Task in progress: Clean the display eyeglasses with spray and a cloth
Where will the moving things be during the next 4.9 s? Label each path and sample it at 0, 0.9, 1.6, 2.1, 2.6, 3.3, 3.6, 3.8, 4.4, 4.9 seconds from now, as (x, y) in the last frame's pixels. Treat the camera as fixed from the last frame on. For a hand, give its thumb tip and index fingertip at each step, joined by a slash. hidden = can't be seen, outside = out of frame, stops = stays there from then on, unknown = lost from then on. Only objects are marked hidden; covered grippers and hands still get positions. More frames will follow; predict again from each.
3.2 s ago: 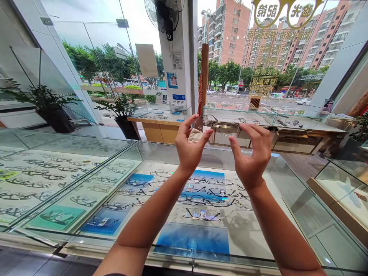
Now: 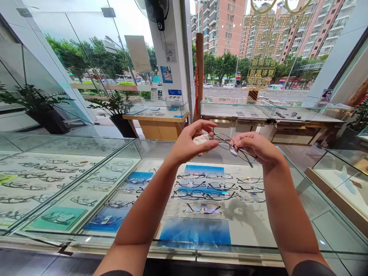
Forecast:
thin metal-framed eyeglasses: (229, 146) (222, 124) (226, 145) (257, 177) (253, 184) (249, 186) (252, 188) (257, 179) stops
thin metal-framed eyeglasses: (202, 209) (202, 209) (202, 209) (202, 209) (206, 206) (209, 204) (208, 204) (207, 201) (218, 155) (218, 160)
beige cleaning cloth: (201, 140) (187, 133) (201, 139) (206, 150) (197, 209) hidden hidden hidden (210, 163) (210, 167)
left hand: (220, 143)/(217, 129) (210, 132)/(200, 120) (221, 147)/(215, 129) (227, 166)/(228, 134) (216, 218)/(213, 198) (206, 205)/(206, 202) (202, 206)/(203, 207) (202, 206)/(203, 209) (217, 155)/(215, 158) (218, 161)/(216, 162)
right hand: (234, 145)/(235, 150) (237, 133)/(239, 117) (234, 140)/(234, 144) (262, 171)/(260, 172) (254, 162)/(259, 167) (251, 160)/(247, 162) (253, 162)/(252, 166) (257, 162)/(259, 163) (228, 155)/(228, 158) (220, 164)/(221, 167)

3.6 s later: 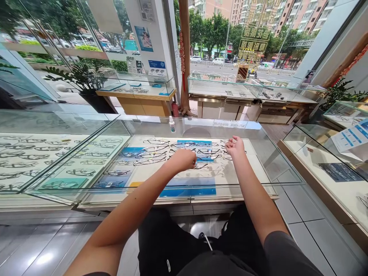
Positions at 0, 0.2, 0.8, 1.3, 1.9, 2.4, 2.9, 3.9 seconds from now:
thin metal-framed eyeglasses: (229, 147) (231, 138) stops
thin metal-framed eyeglasses: (197, 165) (196, 162) (204, 126) (204, 130) stops
left hand: (192, 166)/(192, 167) (191, 166)/(192, 168) (203, 125)/(202, 129) (204, 130)/(202, 132) (202, 130)/(202, 133) (202, 130)/(201, 133) (199, 126)/(198, 130) (206, 130)/(204, 133)
right hand: (233, 133)/(232, 136) (236, 132)/(237, 132) (212, 125)/(213, 129) (205, 133)/(206, 136) (226, 123)/(225, 121) (213, 133)/(207, 128) (214, 131)/(211, 128) (202, 136)/(201, 129)

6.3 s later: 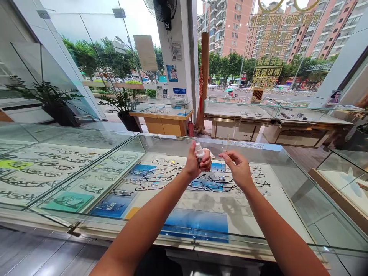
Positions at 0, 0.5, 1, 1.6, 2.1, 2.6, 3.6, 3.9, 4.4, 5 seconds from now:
thin metal-framed eyeglasses: (221, 153) (217, 155) (213, 158) (227, 151) (231, 150) (232, 149) (235, 147) (237, 146) (238, 145) (227, 156)
beige cleaning cloth: (210, 155) (210, 155) (210, 155) (210, 155) (210, 155) (210, 155) (207, 157) (209, 157) (218, 159) (216, 167)
small white spray bottle: (200, 153) (202, 157) (205, 157) (209, 166) (182, 143) (181, 148) stops
left hand: (195, 139)/(202, 161) (203, 144)/(204, 164) (209, 149)/(206, 166) (218, 155)/(210, 171) (186, 147)/(184, 145) (185, 154)/(180, 150) (203, 151)/(200, 150) (206, 150)/(202, 152) (216, 153)/(212, 145) (222, 163)/(216, 149)
right hand: (223, 155)/(220, 157) (221, 156)/(219, 160) (214, 164)/(211, 168) (227, 153)/(224, 157) (229, 151)/(226, 155) (228, 151)/(226, 155) (232, 148)/(230, 151) (231, 148)/(229, 150) (233, 147)/(231, 151) (230, 152)/(229, 157)

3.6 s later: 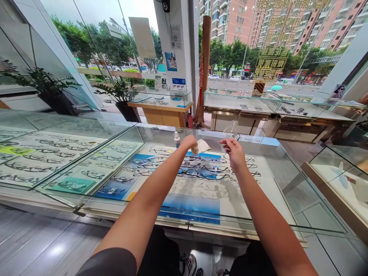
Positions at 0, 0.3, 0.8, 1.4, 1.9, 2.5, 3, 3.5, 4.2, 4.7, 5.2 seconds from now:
thin metal-framed eyeglasses: (229, 139) (231, 138) (231, 137) (220, 146) (218, 146) (220, 145) (213, 149) (219, 145) (229, 136) (218, 144) (217, 144)
beige cleaning cloth: (201, 146) (201, 146) (202, 143) (206, 153) (205, 150) (206, 152) (200, 161) (203, 158) (201, 156) (202, 159) (202, 152)
left hand: (200, 143)/(196, 142) (202, 141)/(199, 143) (210, 143)/(207, 136) (215, 153)/(211, 140) (215, 151)/(211, 140) (215, 152)/(209, 139) (214, 161)/(215, 148) (212, 155)/(210, 145) (207, 145)/(207, 145) (207, 150)/(207, 141) (207, 143)/(204, 143)
right hand: (226, 139)/(224, 142) (225, 139)/(224, 142) (227, 138)/(225, 142) (223, 142)/(221, 147) (221, 143)/(219, 148) (225, 141)/(223, 146) (215, 153)/(214, 157) (223, 146)/(221, 150) (232, 139)/(230, 143) (222, 143)/(221, 149) (221, 143)/(221, 146)

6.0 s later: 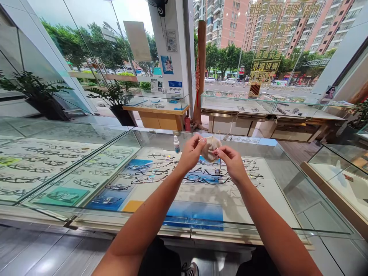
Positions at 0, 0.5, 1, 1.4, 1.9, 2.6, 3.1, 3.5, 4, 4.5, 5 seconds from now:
thin metal-framed eyeglasses: (214, 150) (214, 151) (214, 152) (216, 154) (216, 157) (223, 137) (230, 137) (233, 134) (225, 132) (232, 108) (229, 109)
beige cleaning cloth: (210, 150) (210, 151) (214, 151) (213, 150) (210, 154) (214, 126) (222, 121) (220, 126) (216, 123) (220, 127) (223, 129)
left hand: (208, 138)/(202, 147) (207, 139)/(209, 146) (213, 142)/(213, 150) (215, 151)/(215, 145) (211, 144)/(210, 151) (219, 116)/(217, 126) (234, 123)/(228, 119) (222, 119)/(223, 125) (216, 108)/(219, 120) (222, 117)/(224, 128) (233, 128)/(229, 131)
right hand: (216, 150)/(214, 154) (214, 152)/(214, 158) (213, 154)/(214, 161) (215, 155)/(213, 160) (216, 156)/(216, 161) (223, 134)/(222, 138) (229, 129)/(227, 136) (232, 128)/(232, 137) (225, 125)/(223, 132) (237, 109)/(235, 115) (231, 111)/(229, 117)

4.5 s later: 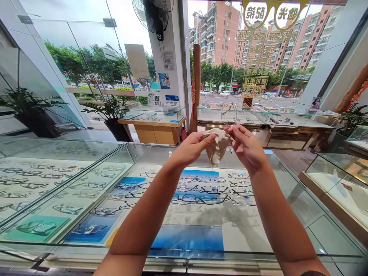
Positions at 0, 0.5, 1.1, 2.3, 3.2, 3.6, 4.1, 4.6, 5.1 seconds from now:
thin metal-framed eyeglasses: (228, 126) (225, 126) (227, 128) (224, 125) (225, 127) (226, 126) (238, 133) (236, 139) (232, 149)
beige cleaning cloth: (217, 144) (220, 146) (221, 145) (220, 147) (218, 148) (219, 147) (207, 139) (198, 155) hidden
left hand: (218, 135)/(221, 145) (229, 145)/(226, 147) (230, 144)/(230, 137) (224, 138)/(221, 151) (224, 137)/(219, 147) (225, 137)/(217, 147) (204, 122)/(203, 131) (203, 137)/(200, 143) (222, 147)/(221, 118)
right hand: (232, 127)/(231, 132) (227, 129)/(225, 133) (228, 128)/(228, 133) (225, 131)/(222, 136) (225, 131)/(222, 135) (226, 129)/(223, 135) (243, 122)/(241, 127) (235, 127)/(234, 134) (229, 140)/(232, 148)

